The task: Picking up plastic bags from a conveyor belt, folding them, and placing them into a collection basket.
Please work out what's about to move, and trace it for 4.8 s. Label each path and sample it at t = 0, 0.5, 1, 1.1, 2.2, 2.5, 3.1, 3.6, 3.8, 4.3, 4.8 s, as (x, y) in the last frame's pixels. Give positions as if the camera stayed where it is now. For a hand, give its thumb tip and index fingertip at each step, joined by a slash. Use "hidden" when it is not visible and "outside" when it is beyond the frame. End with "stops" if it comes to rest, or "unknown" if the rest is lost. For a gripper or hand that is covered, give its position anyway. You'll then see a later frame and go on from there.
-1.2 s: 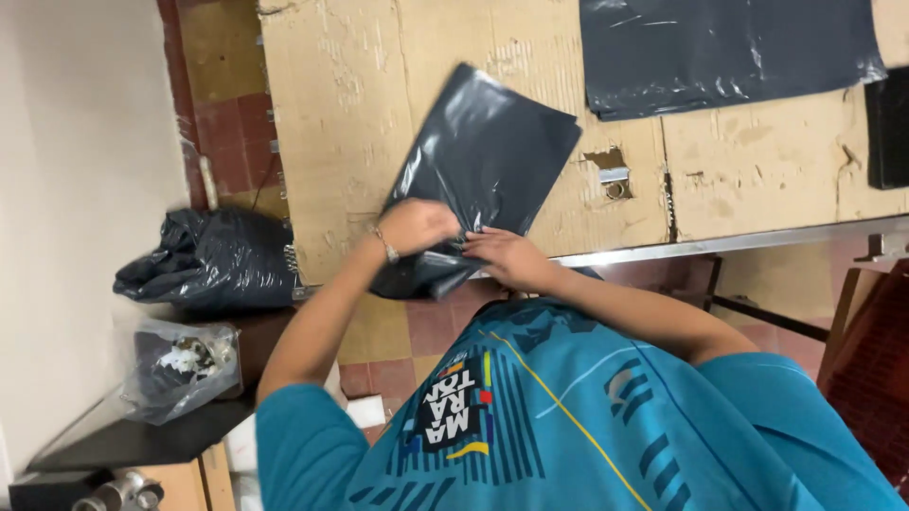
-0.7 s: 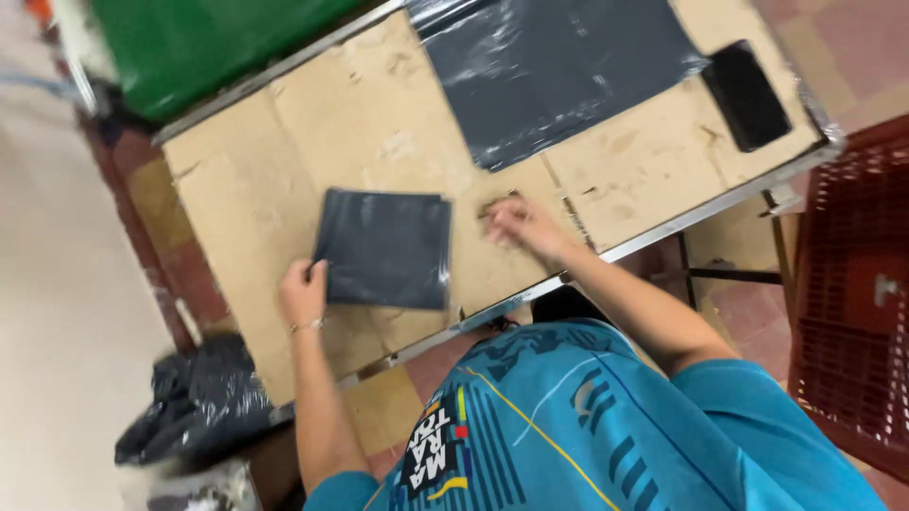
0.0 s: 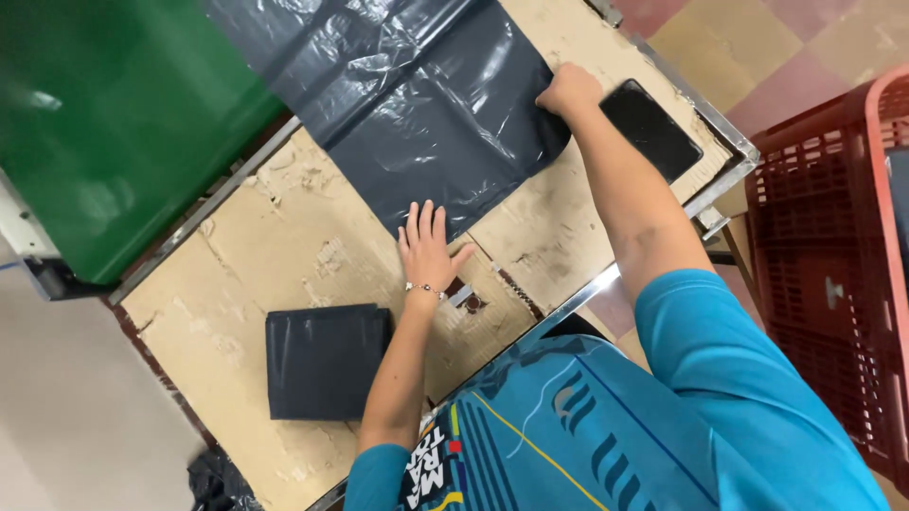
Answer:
dark gray plastic bag: (398, 88) (400, 83) (401, 103) (407, 144) (430, 158) (430, 144) (442, 151) (471, 210) (466, 208) (480, 209) (534, 195)
left hand: (477, 242)/(441, 209) (479, 235)/(442, 207) (422, 255)/(419, 251) (441, 314)/(435, 318) (342, 183)/(343, 195) (341, 173)/(324, 181) (380, 174)/(398, 161) (384, 220)/(358, 217) (393, 249)/(355, 241) (496, 304)/(486, 303) (477, 198)/(462, 207)
right hand: (542, 99)/(563, 82) (530, 105)/(553, 80) (542, 83)/(555, 32) (599, 139)/(588, 117) (459, 34)/(471, 19) (453, 36)/outside (475, 34)/outside (576, 179)/(574, 182) (585, 174)/(579, 173) (495, 300)/(476, 275) (587, 226)/(577, 230)

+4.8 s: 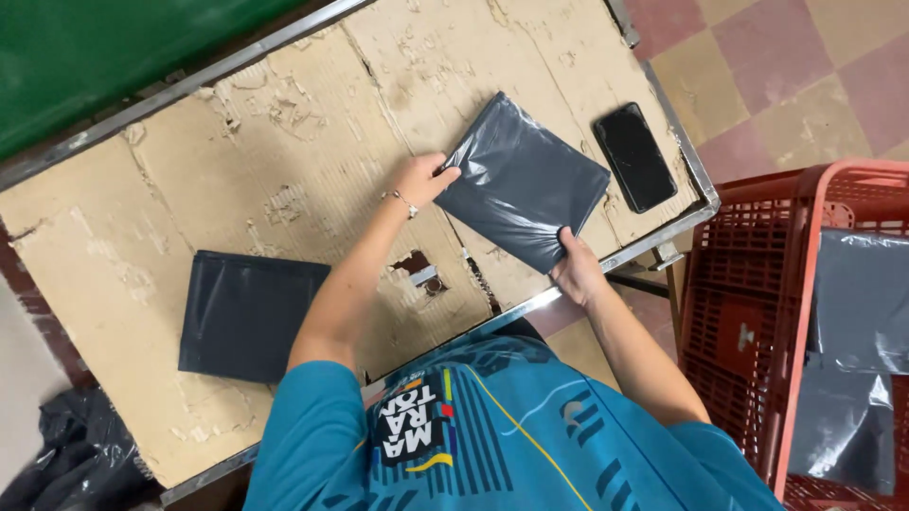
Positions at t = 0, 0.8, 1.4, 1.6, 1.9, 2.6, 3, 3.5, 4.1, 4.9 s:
dark gray plastic bag: (523, 182) (543, 217) (262, 310) (269, 307) (276, 323) (700, 376) outside (841, 430) (794, 410) hidden
left hand: (460, 171)/(442, 177) (440, 271)/(430, 259) (192, 303)/(180, 317) (204, 293)/(176, 292) (231, 286)/(208, 275) (653, 361)/(650, 297) (846, 410)/(867, 397) (794, 430)/(784, 413) (760, 416)/(746, 399) (457, 406)/(453, 407)
right hand: (561, 225)/(550, 227) (535, 218)/(555, 211) (312, 317)/(321, 308) (319, 315)/(330, 289) (329, 317)/(333, 265) (744, 400)/(758, 393) outside (872, 463)/outside (805, 419)/(860, 383) (530, 324)/(532, 299)

